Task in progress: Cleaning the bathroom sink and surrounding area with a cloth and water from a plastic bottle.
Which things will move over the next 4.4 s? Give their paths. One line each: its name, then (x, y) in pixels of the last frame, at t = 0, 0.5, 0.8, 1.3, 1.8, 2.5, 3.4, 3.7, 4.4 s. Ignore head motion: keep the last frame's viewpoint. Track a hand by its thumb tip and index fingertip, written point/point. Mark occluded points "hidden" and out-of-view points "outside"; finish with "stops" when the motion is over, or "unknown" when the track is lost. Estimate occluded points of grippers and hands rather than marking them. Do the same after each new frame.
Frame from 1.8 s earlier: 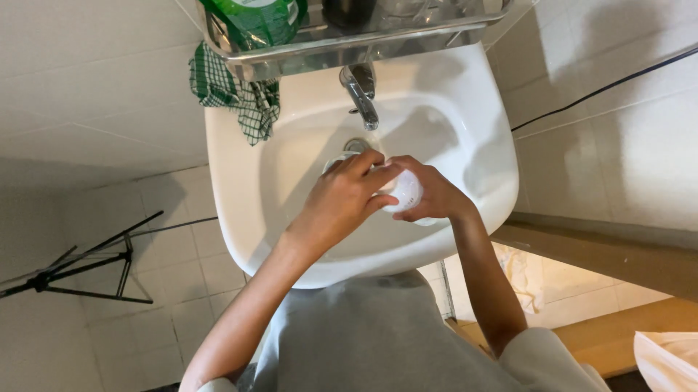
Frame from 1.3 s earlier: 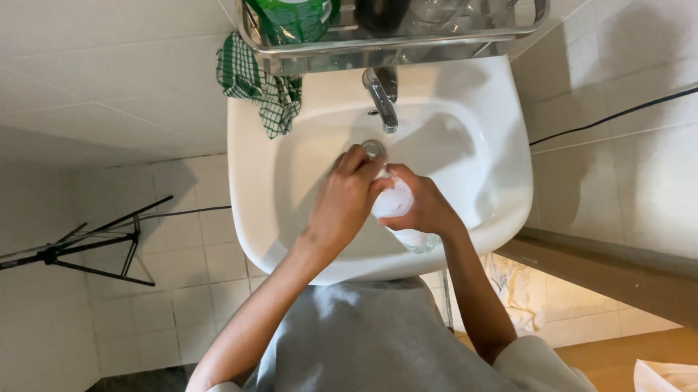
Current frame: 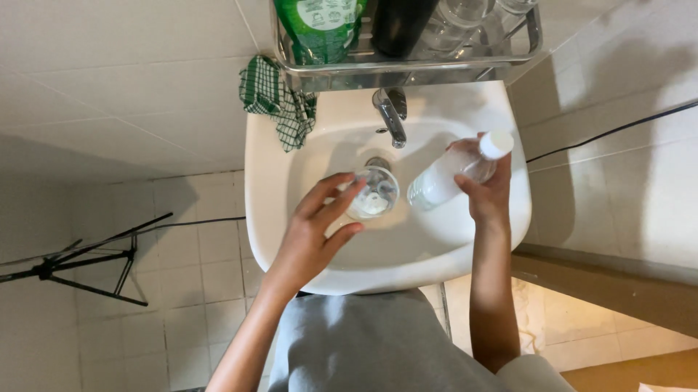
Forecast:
clear plastic bottle with white cap: (453, 174) (411, 155) (405, 158) (406, 158) (406, 158) (405, 155) (407, 156) (410, 160) (458, 192)
round clear plastic tub: (372, 194) (372, 194) (372, 194) (372, 194) (347, 216) (364, 202) (360, 197) stops
white and grey cleaning cloth: (373, 196) (373, 196) (373, 196) (373, 196) (370, 203) (367, 209) (360, 200) stops
green and white checkered cloth: (277, 100) (277, 100) (277, 100) (277, 100) (277, 100) (277, 100) (303, 135) (375, 16) (367, 67)
left hand: (365, 229)/(365, 181) (315, 249)/(312, 220) (314, 254)/(310, 228) (349, 232)/(350, 207) (367, 231)/(375, 212) (375, 203)/(380, 184) (297, 147)/(300, 122) (379, 73)/(381, 23) (310, 162)/(296, 109)
right hand: (449, 182)/(470, 140) (403, 156)/(426, 133) (401, 158)/(417, 136) (386, 222)/(392, 207) (370, 241)/(372, 235) (409, 154)/(416, 130) (405, 160)/(417, 147) (406, 161)/(418, 151) (487, 194)/(503, 182)

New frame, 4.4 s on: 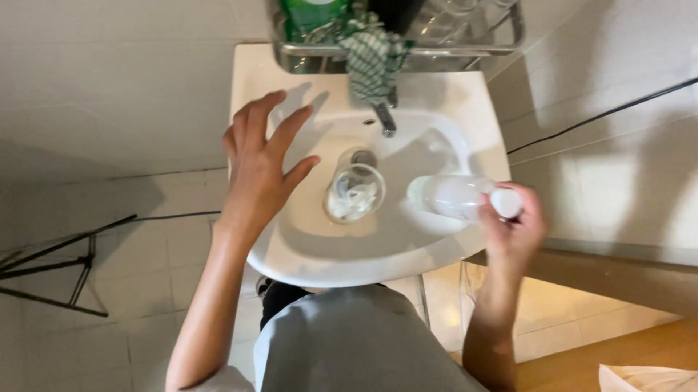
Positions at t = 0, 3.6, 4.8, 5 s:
left hand: (318, 165)/(308, 111) (321, 304)/(305, 287) (318, 281)/(317, 265) (324, 257)/(322, 234)
right hand: (484, 200)/(500, 189) (434, 276)/(434, 271) (363, 205)/(353, 200) (374, 201)/(372, 192)

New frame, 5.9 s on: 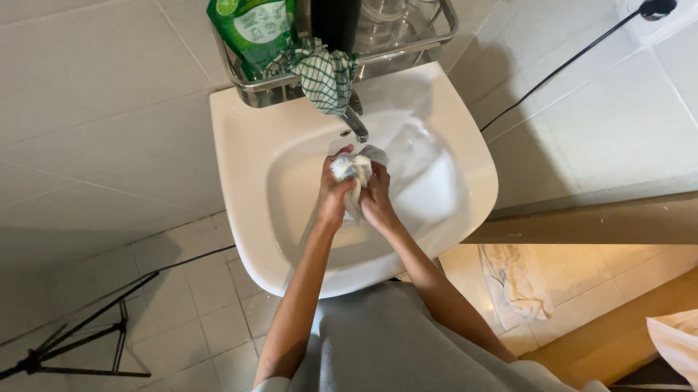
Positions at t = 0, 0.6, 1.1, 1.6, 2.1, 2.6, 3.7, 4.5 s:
round clear plastic tub: (352, 210) (352, 210) (352, 210) (352, 210) (352, 210) (352, 210) (348, 209) (325, 229)
white and grey cleaning cloth: (352, 174) (356, 162) (352, 164) (344, 164) (357, 160) (390, 146) (360, 149) (341, 139)
left hand: (353, 182)/(347, 153) (368, 162)/(352, 138) (365, 165)/(358, 148) (357, 161)/(349, 140) (364, 155)/(355, 130) (358, 211)/(340, 184) (351, 236)/(341, 228) (333, 255)/(324, 252)
right hand: (364, 185)/(360, 166) (350, 201)/(358, 167) (341, 183)/(344, 163) (345, 194)/(346, 172) (398, 163)/(363, 154) (385, 155)/(391, 132) (359, 146)/(360, 123) (332, 119)/(338, 102)

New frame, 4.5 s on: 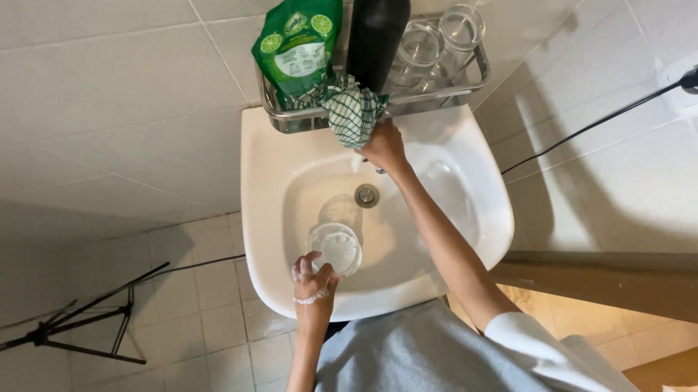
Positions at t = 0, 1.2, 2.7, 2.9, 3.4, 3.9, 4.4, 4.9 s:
round clear plastic tub: (334, 249) (343, 245) (354, 233) (353, 236) (342, 249) (347, 270) (387, 274) (421, 291)
white and grey cleaning cloth: (361, 161) (479, 99) hidden (399, 135) (405, 135) (446, 242) (386, 275) (406, 277)
left hand: (339, 277)/(330, 272) (332, 283)/(329, 276) (345, 274)/(339, 267) (343, 276)/(338, 269) (329, 289)/(327, 279) (329, 304)/(325, 299) (346, 295)/(348, 291) (376, 306)/(374, 306)
right hand: (355, 141)/(363, 124) (422, 115)/(439, 87) (381, 123)/(386, 113) (403, 141)/(408, 126) (404, 147)/(417, 125) (450, 250)/(452, 242) (392, 270)/(392, 245) (393, 305)/(401, 287)

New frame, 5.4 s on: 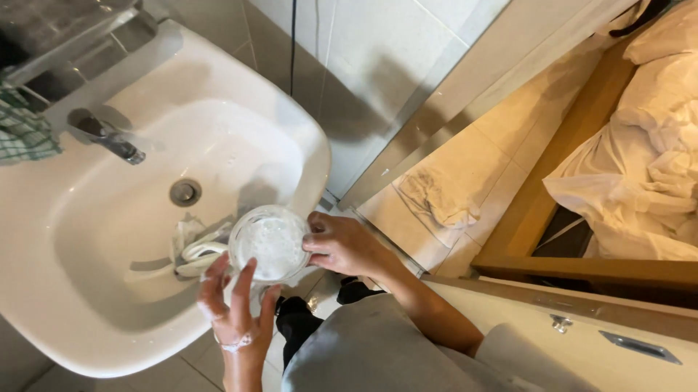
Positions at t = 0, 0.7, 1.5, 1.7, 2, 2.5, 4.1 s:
round clear plastic tub: (269, 245) (386, 209) (364, 242) (304, 325) outside outside outside
left hand: (274, 284)/(254, 266) (266, 311)/(232, 300) (286, 304)/(257, 290) (310, 373)/(291, 352) outside outside outside
right hand: (309, 264)/(309, 247) (407, 223)/(412, 217) (385, 252)/(385, 245) (340, 306)/(336, 301) (325, 369)/(318, 365) outside outside

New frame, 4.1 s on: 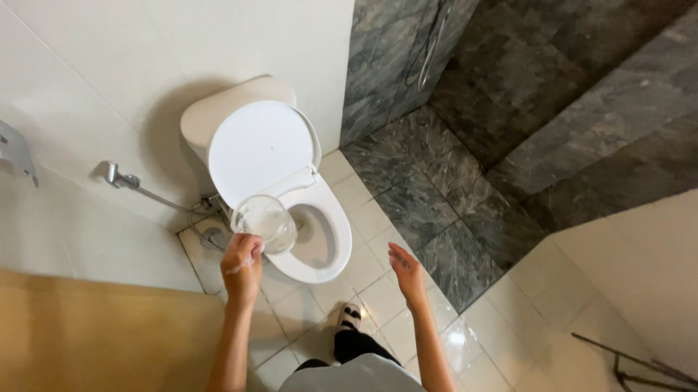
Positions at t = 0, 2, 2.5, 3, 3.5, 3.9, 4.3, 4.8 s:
right hand: (393, 256)/(392, 244) (421, 249)/(426, 244) outside outside outside outside outside outside

